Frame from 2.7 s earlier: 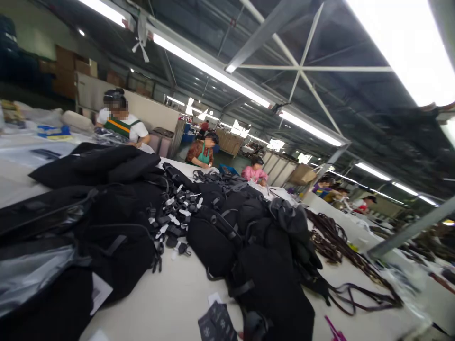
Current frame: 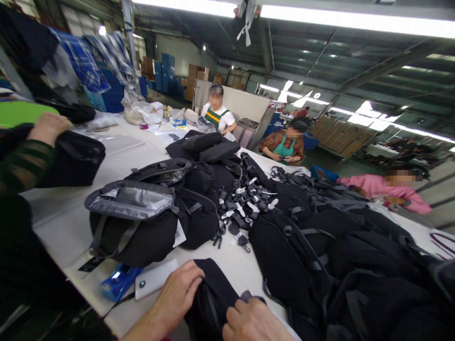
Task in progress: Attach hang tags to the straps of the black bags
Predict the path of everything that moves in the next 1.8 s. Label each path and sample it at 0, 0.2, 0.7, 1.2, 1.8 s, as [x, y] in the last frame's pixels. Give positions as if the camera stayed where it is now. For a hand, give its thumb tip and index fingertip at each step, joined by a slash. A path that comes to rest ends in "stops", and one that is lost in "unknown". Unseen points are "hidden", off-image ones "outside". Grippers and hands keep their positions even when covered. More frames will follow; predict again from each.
black bag with gray handles: [213, 303] [212, 312] [226, 321] [232, 326] [234, 321]
folded gray strap with white wrap: hidden hidden hidden [286, 333] [229, 314]
left hand: [199, 277]/[205, 284] [184, 263]/[187, 271] [199, 292]/[212, 292] [213, 299]/[213, 307] [213, 320]/[210, 336]

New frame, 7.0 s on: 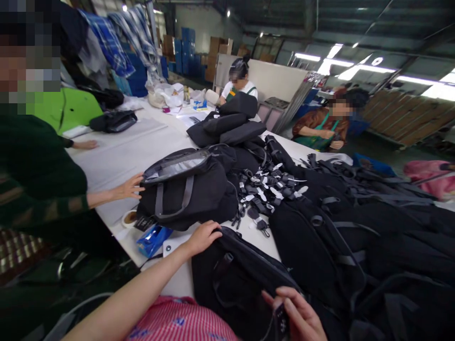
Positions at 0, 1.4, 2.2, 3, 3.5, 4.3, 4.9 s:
black bag with gray handles: [242, 284] [245, 272] [244, 265] [248, 257] [248, 265] stops
black hang tag: [279, 322] hidden [244, 268] [237, 263] stops
left hand: [220, 234]/[221, 233] [231, 251]/[224, 253] [229, 243]/[232, 247] [237, 240]/[238, 239] [235, 243]/[238, 244] stops

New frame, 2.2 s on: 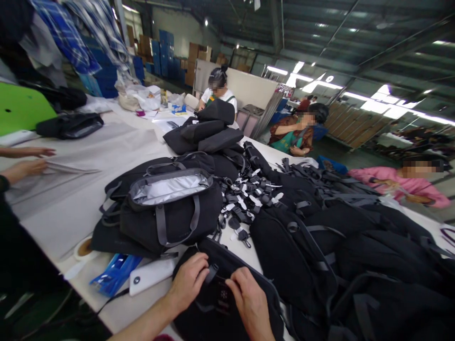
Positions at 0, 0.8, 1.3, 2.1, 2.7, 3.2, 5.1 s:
black bag with gray handles: [224, 294] [228, 284] [227, 293] [229, 294] [228, 294] [227, 295] [205, 255]
black hang tag: [224, 297] [215, 292] [217, 294] [217, 294] [217, 292] [217, 293] hidden
left hand: [207, 269]/[210, 273] [215, 264]/[217, 262] [213, 269]/[217, 268] [217, 269]/[217, 274] stops
right hand: [230, 279]/[231, 287] [228, 266]/[224, 261] [227, 269]/[225, 269] [222, 272]/[220, 274] [222, 272]/[220, 273] [222, 272]/[221, 273] [237, 214]/[246, 205]

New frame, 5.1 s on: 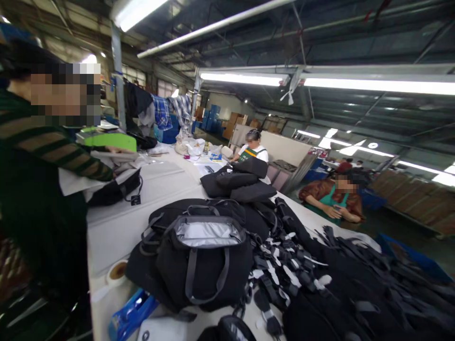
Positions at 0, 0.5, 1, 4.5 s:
black bag with gray handles: [227, 331] [236, 242] [197, 199] [177, 188]
black bag with gray handles: [327, 308] [327, 308] [327, 308] outside
right hand: [271, 285]/[282, 276] [275, 248]/[274, 243] [219, 241]/[227, 235] unknown

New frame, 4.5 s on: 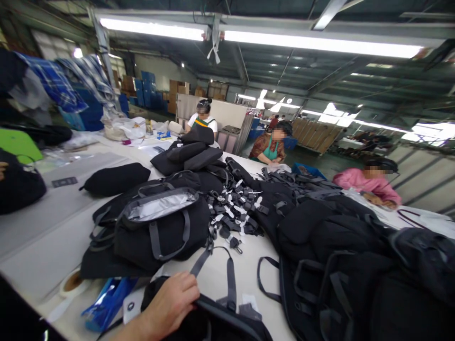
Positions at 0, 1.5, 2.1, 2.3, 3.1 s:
black bag with gray handles: [210, 320] [180, 334] [170, 329] [178, 328] [208, 314]
left hand: [191, 301]/[192, 306] [148, 317]/[154, 324] [151, 322]/[158, 330] [161, 320]/[168, 333] [159, 315]/[168, 320]

